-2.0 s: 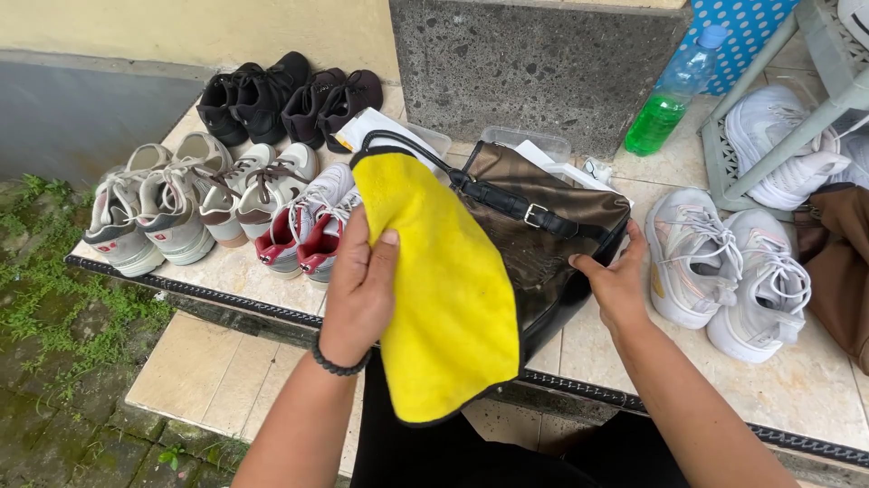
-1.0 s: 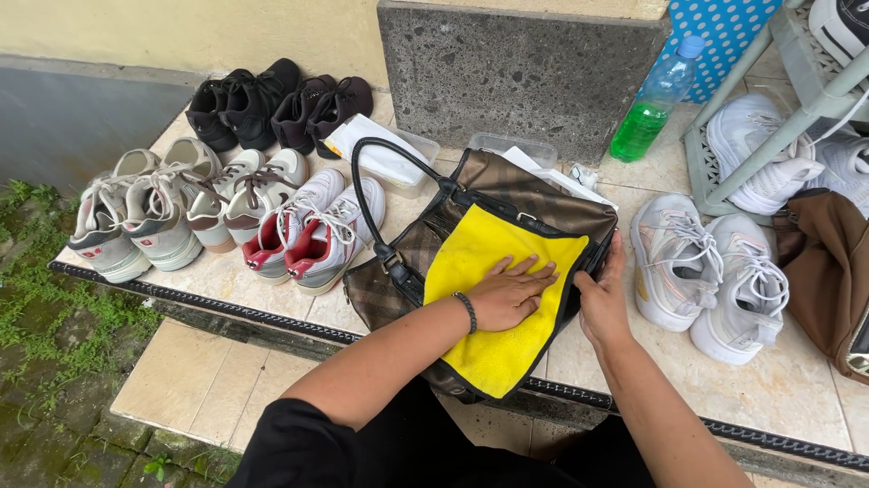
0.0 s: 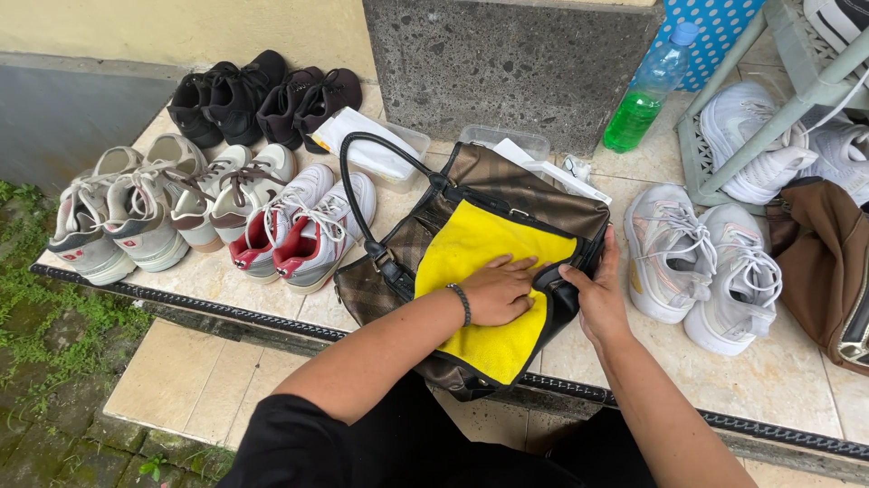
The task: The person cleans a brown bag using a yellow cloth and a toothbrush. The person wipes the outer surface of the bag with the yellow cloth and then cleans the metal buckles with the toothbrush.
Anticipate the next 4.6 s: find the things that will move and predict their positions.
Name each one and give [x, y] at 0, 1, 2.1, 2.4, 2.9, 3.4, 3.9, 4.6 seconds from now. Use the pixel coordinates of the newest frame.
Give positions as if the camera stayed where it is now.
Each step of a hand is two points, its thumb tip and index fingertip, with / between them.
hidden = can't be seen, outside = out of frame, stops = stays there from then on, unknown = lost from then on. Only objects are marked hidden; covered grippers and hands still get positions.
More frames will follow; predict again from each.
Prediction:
yellow cloth with grey back: [492, 282] [485, 292] [457, 268] [455, 265] [452, 263] [456, 260] [455, 260] [449, 266]
brown plaid handbag with black straps: [482, 268] [485, 274] [500, 277] stops
left hand: [537, 302]/[530, 299] [521, 287]/[510, 255] [465, 250]/[445, 222] [460, 247]/[453, 224] [460, 243]/[454, 208] [470, 241]/[455, 218] [465, 239]/[450, 236] [472, 248]/[446, 223]
right hand: [563, 266]/[613, 228] [564, 290]/[611, 236] [575, 296]/[620, 238] [576, 293]/[622, 238] stops

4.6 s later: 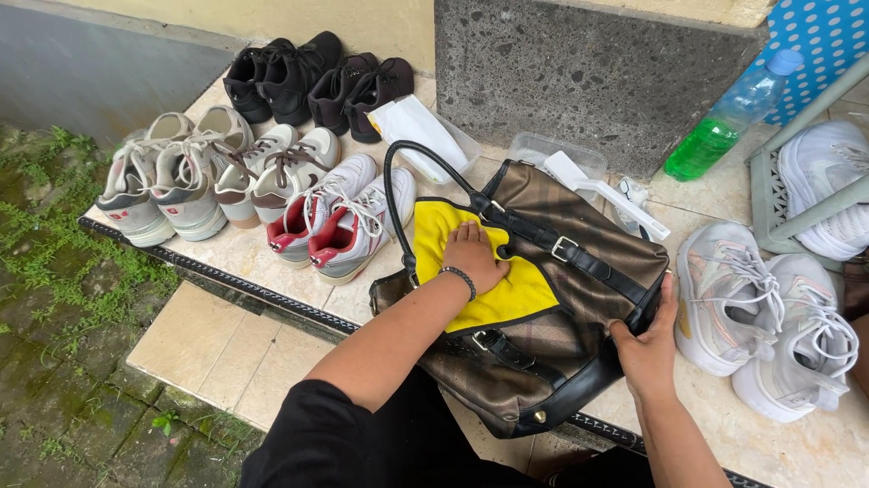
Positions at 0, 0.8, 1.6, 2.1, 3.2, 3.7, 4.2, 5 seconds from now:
yellow cloth with grey back: [481, 275] [516, 285] [536, 284] [479, 273] [476, 301] [481, 311] [475, 289] [486, 297]
brown plaid handbag with black straps: [532, 296] [533, 295] [527, 292] [535, 296] [541, 309] stops
left hand: [507, 261]/[483, 231] [556, 282]/[551, 258] [598, 328]/[606, 297] [486, 255]/[474, 239] [494, 311]/[485, 274] [507, 346]/[494, 304] [491, 281]/[475, 259] [511, 293]/[483, 268]

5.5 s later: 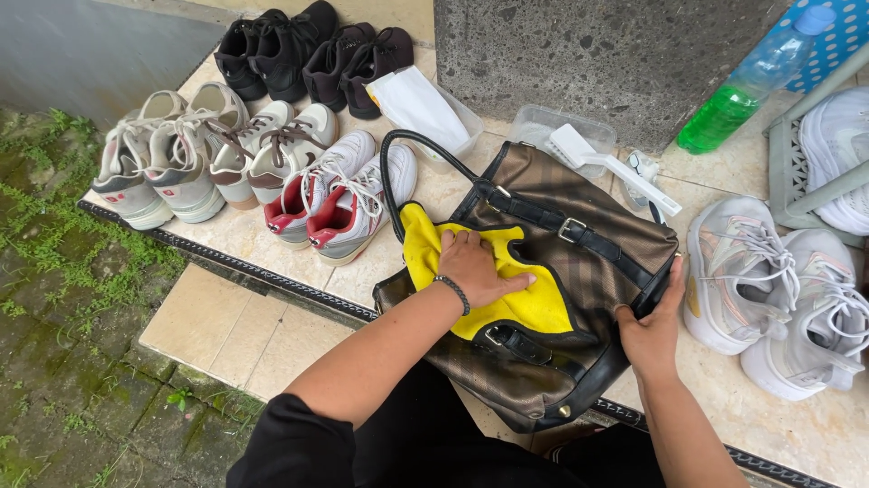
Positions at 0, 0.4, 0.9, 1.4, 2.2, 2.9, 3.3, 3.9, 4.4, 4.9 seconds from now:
yellow cloth with grey back: [485, 279] [498, 284] [476, 272] [492, 282] [473, 271] [513, 307] [533, 304] [587, 279] [522, 257] [536, 288]
brown plaid handbag with black straps: [536, 285] [540, 283] [539, 285] [534, 285] [533, 292] [534, 304] [534, 304] [519, 320] [535, 303] [536, 301]
left hand: [533, 277]/[486, 248] [554, 292]/[532, 263] [513, 275]/[489, 242] [543, 317]/[522, 259] [514, 278]/[502, 248] [489, 291]/[498, 248] [453, 246]/[451, 229] [501, 285]/[483, 276] [412, 279]/[407, 258] [418, 287]/[413, 267]
right hand: [621, 299]/[684, 250] [622, 302]/[687, 252] [619, 304]/[682, 255] [583, 268]/[600, 226] [587, 277]/[601, 238] [597, 264]/[601, 246] [641, 304]/[633, 263] [654, 197]/[678, 163] [450, 264]/[437, 252] [499, 362]/[489, 325]

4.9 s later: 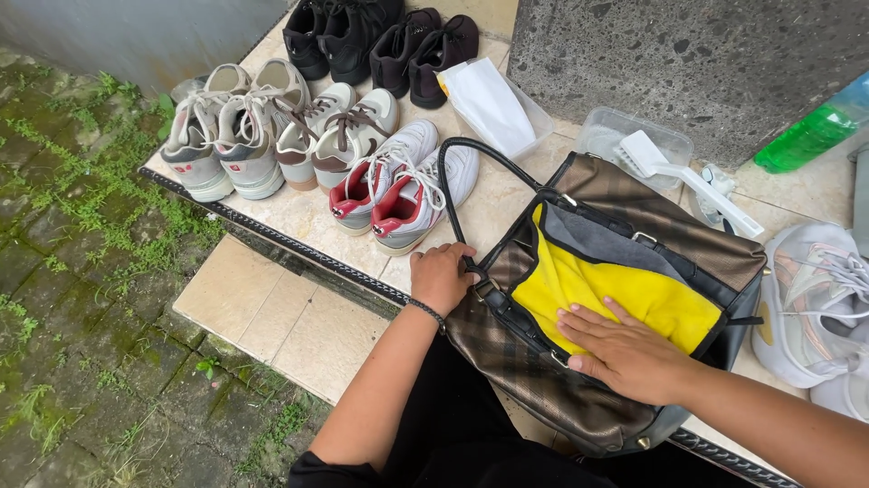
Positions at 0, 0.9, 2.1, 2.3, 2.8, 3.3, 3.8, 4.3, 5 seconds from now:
yellow cloth with grey back: [611, 287] [650, 312] [602, 293] [601, 292] [594, 293] [604, 290] [600, 292] [605, 295] [617, 305]
right hand: [568, 359]/[554, 321] [643, 385]/[630, 381] [536, 356]/[515, 330] [529, 354]/[509, 322] [521, 344]/[507, 330] [560, 353]/[548, 342] [548, 338]/[547, 341] [565, 346]/[547, 338] [610, 350]/[606, 357]

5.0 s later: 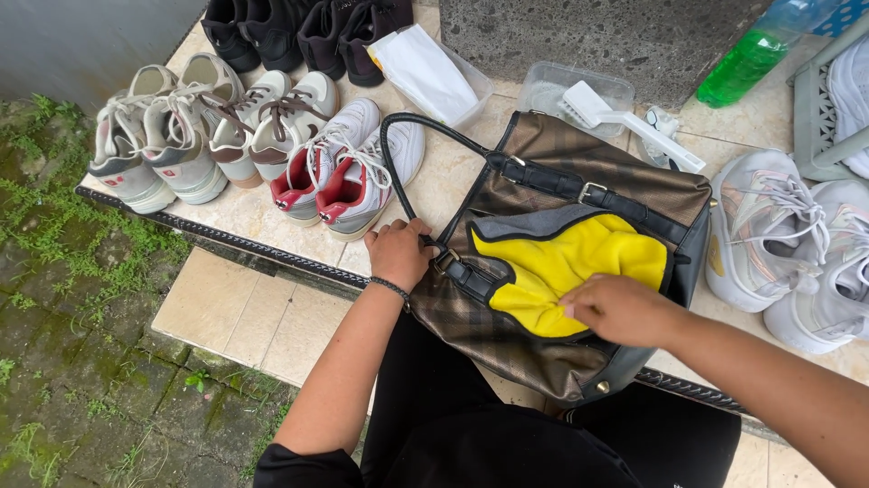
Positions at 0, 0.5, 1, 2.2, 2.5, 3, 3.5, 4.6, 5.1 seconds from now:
yellow cloth with grey back: [570, 266] [567, 261] [568, 264] [602, 281] [555, 271] [513, 268] [507, 267] [464, 289] [464, 289]
brown plaid handbag with black straps: [559, 258] [561, 255] [559, 256] [558, 260] [562, 260] [560, 258] [559, 258] [526, 277] [526, 277]
left hand: [432, 250]/[427, 235] [432, 248]/[427, 231] [433, 247]/[428, 231] [431, 250]/[427, 236] [427, 238]/[430, 237] [413, 234]/[426, 230] [417, 232]/[422, 234] [468, 312]/[475, 294] [527, 379]/[543, 361]
right hand: [567, 311]/[566, 317] [537, 301]/[542, 306] [536, 315]/[541, 311] [587, 350]/[598, 348] [515, 262]/[504, 257] [436, 315]/[423, 293] [434, 330]/[416, 297] [479, 459]/[449, 450] [508, 480]/[485, 474]

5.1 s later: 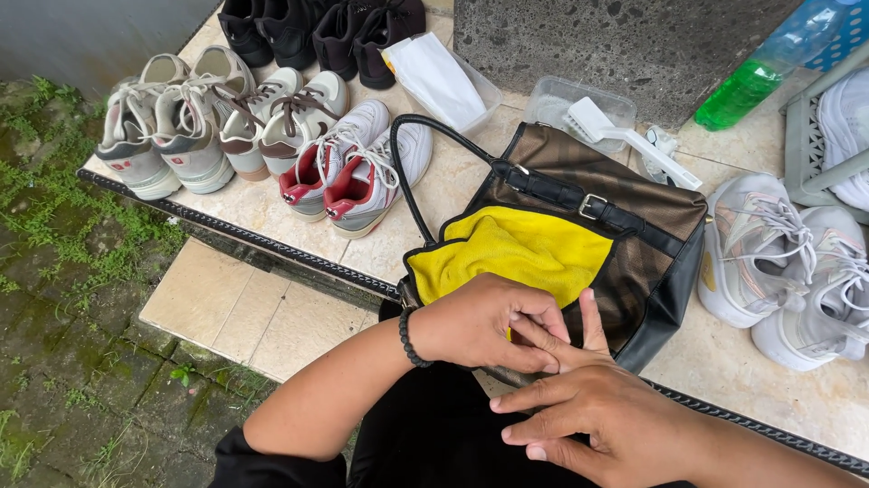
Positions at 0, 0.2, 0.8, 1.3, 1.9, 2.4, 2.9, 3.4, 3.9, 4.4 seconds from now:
yellow cloth with grey back: [511, 260] [511, 260] [511, 260] [511, 260] [511, 260] [511, 260] [523, 263] [508, 259] [519, 253] [504, 285]
left hand: [544, 362]/[561, 344] [544, 355]/[569, 312] [547, 302]/[532, 300] [545, 288]/[536, 240] [515, 270]/[552, 276] [477, 273]/[500, 251] [423, 286]/[415, 273] [410, 272]/[411, 276] [404, 266]/[409, 272] [420, 265]/[419, 269]
right hand: [529, 451]/[505, 447] [536, 450]/[511, 451] [668, 313]/[569, 230] [549, 278]/[513, 234] [506, 277]/[464, 269] [451, 288]/[425, 272] [472, 336]/[457, 310] [440, 341]/[431, 292] [535, 261]/[514, 256] [510, 380]/[479, 366]

